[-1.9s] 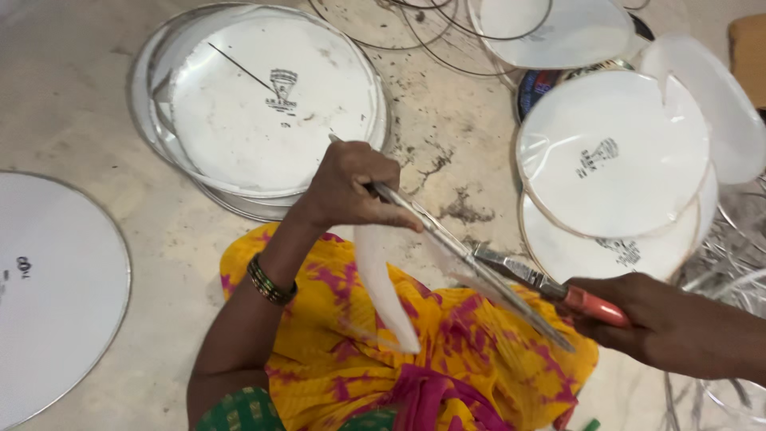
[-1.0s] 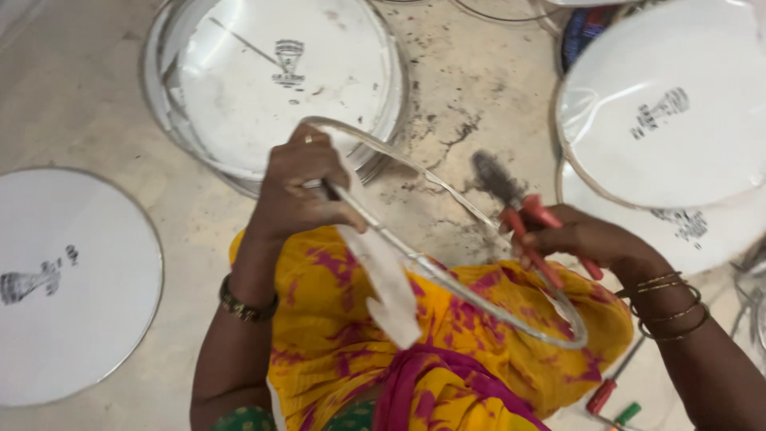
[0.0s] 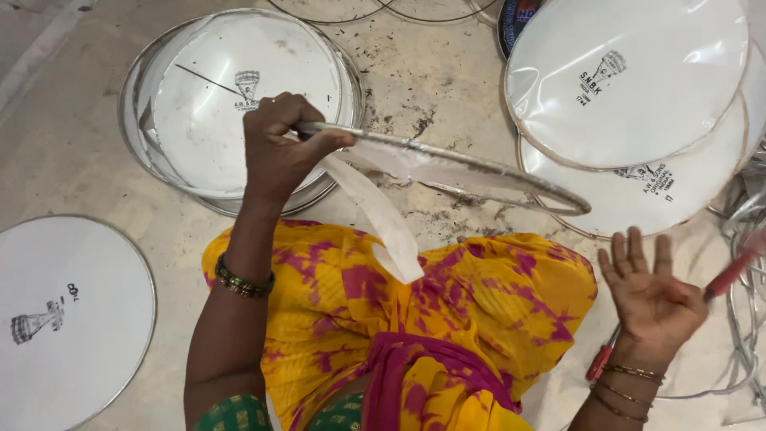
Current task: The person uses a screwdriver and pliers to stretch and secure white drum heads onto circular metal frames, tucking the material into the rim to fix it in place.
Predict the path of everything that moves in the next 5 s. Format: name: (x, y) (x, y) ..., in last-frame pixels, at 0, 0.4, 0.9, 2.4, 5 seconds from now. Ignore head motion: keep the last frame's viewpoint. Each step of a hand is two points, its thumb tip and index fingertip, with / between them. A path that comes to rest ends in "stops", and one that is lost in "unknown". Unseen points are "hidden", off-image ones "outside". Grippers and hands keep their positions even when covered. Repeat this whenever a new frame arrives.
metal drum hoop with torn white film: (431, 170) (438, 170) (444, 161) (474, 120) (447, 131)
red-handled pliers: (740, 263) (696, 291) (643, 285) (535, 211) (688, 266)
left hand: (356, 136)/(319, 137) (364, 134)/(324, 140) (365, 126)/(325, 146) (540, 261)/(485, 165) (406, 40)/(392, 24)
right hand: (674, 285)/(660, 243) (662, 294)/(685, 264) (618, 292)/(624, 279) (515, 245)/(506, 218) (633, 271)/(642, 259)

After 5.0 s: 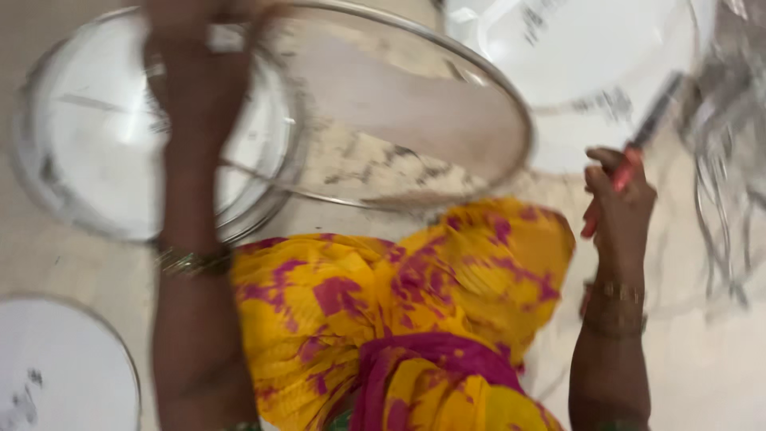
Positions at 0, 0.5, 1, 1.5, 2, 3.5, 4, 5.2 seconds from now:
metal drum hoop with torn white film: (353, 105) (311, 118) (270, 130) (294, 154) (290, 167) (280, 185) (273, 182) (255, 200)
green and orange screwdriver: (605, 283) (605, 283) (574, 271) (588, 288) (609, 189) (457, 116) (436, 120) (365, 199)
right hand: (587, 174)/(592, 158) (480, 282)/(486, 270) (569, 270)/(567, 272) (585, 289)/(603, 292) (636, 194)/(619, 190) (515, 96)/(514, 92) (487, 106)/(512, 86) (471, 174)/(430, 146)

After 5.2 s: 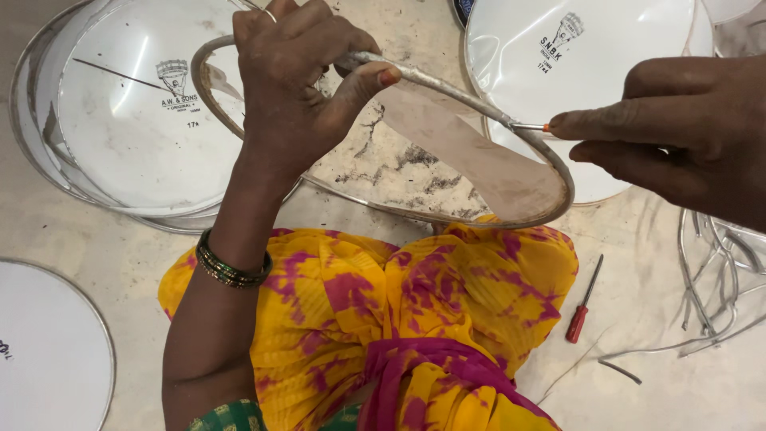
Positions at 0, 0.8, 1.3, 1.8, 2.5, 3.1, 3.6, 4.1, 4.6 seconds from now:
green and orange screwdriver: (574, 128) (575, 141) (588, 138) (586, 122) (607, 122) (611, 108) (579, 130) (580, 140) (593, 126)
left hand: (396, 82)/(363, 70) (392, 93)/(362, 81) (397, 98)/(372, 81) (400, 88)/(372, 72) (401, 79)/(373, 71) (402, 82)/(374, 73) (400, 72)/(375, 64) (400, 81)/(378, 70) (407, 90)/(381, 77)
right hand: (591, 160)/(557, 125) (594, 174)/(561, 136) (589, 159)/(572, 140) (577, 140)/(560, 120) (601, 144)/(579, 116) (593, 133)/(579, 115) (577, 149)/(564, 127) (577, 153)/(557, 130) (584, 144)/(568, 122)

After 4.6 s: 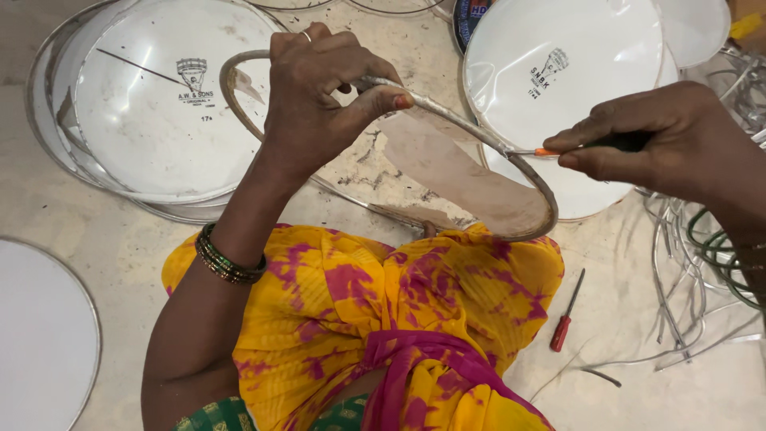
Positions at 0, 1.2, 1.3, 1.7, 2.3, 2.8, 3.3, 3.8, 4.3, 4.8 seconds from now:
metal drum hoop with torn white film: (390, 146) (421, 153) (420, 153) (417, 152) (413, 151) (417, 157) (417, 155) (416, 154) (414, 157) (408, 139)
green and orange screwdriver: (580, 147) (553, 178) (550, 180) (572, 167) (549, 173) (563, 173) (559, 160) (559, 160) (552, 167) (543, 142)
left hand: (414, 103)/(389, 89) (402, 119)/(384, 103) (402, 119)/(385, 103) (404, 121)/(386, 103) (407, 112)/(386, 98) (404, 113)/(385, 102) (403, 116)/(384, 102) (402, 108)/(380, 97) (396, 115)/(375, 104) (393, 85)/(370, 80)
right hand: (572, 163)/(558, 142) (562, 208)/(536, 166) (566, 212)/(537, 171) (567, 189)/(542, 163) (563, 198)/(543, 166) (553, 186)/(537, 164) (556, 175)/(541, 157) (564, 181)/(542, 151) (557, 194)/(532, 159) (530, 150)/(533, 132)

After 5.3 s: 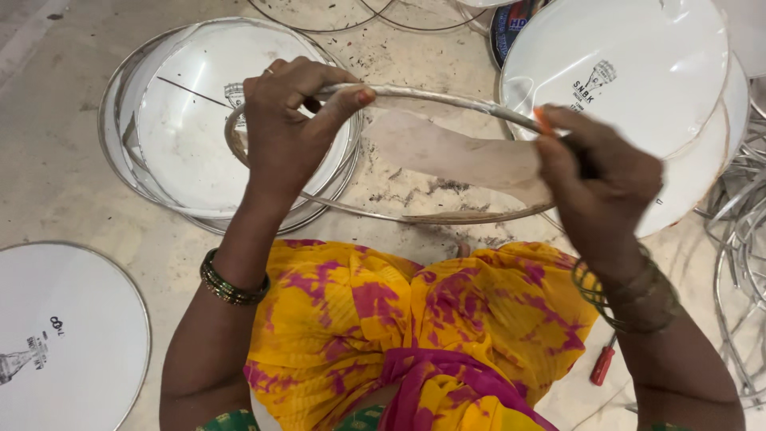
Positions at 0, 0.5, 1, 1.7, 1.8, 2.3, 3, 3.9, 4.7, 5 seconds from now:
metal drum hoop with torn white film: (401, 153) (408, 178) (402, 166) (413, 137) (426, 115) (485, 113) (482, 174) (463, 191) (461, 206) (459, 206)
green and orange screwdriver: (555, 134) (587, 143) (544, 172) (707, 105) (738, 109) (646, 145) (542, 232) (596, 181) (544, 189) (541, 190)
left hand: (373, 92)/(356, 89) (355, 131)/(337, 126) (354, 94)/(311, 52) (554, 183)/(542, 124) (559, 174)/(556, 112) (470, 74)/(466, 73) (403, 110)/(434, 99) (443, 165)/(384, 151) (417, 187)/(356, 170) (417, 188)/(354, 171)
right hand: (544, 132)/(551, 107) (571, 148)/(575, 132) (518, 181)/(527, 163) (697, 105)/(691, 111) (725, 109)/(718, 115) (633, 156)/(640, 143) (534, 243)/(525, 216) (587, 193)/(594, 161) (545, 204)/(534, 174) (544, 204)/(531, 174)

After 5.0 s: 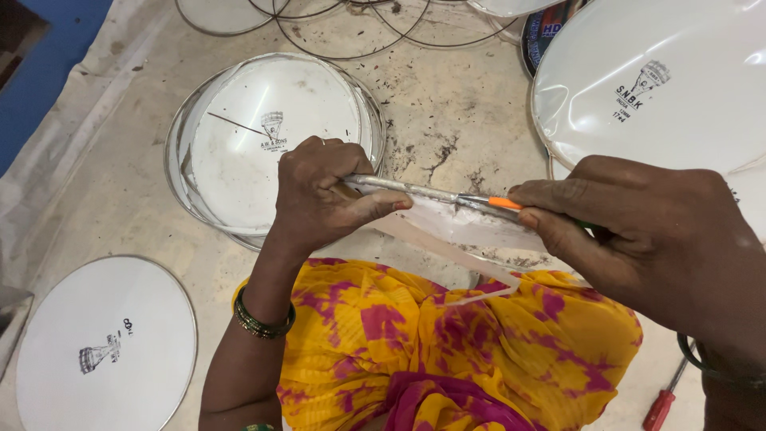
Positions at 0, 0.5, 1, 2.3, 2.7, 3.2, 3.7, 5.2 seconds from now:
metal drum hoop with torn white film: (455, 225) (453, 226) (446, 220) (437, 211) (430, 201) (433, 188) stops
green and orange screwdriver: (533, 210) (539, 201) (540, 191) (529, 194) (520, 182) (519, 154) (515, 138) (521, 129)
left hand: (411, 208)/(347, 194) (413, 199)/(346, 194) (413, 192)/(355, 187) (417, 184)/(360, 180) (427, 164)/(367, 169) (431, 139)/(376, 153) (430, 127)/(376, 145) (437, 129)/(418, 125)
right hand: (536, 225)/(523, 193) (526, 214)/(523, 188) (530, 207)/(530, 179) (535, 216)/(528, 183) (520, 188)/(522, 172) (509, 154)/(519, 143) (507, 140)/(516, 125) (519, 125)/(527, 116)

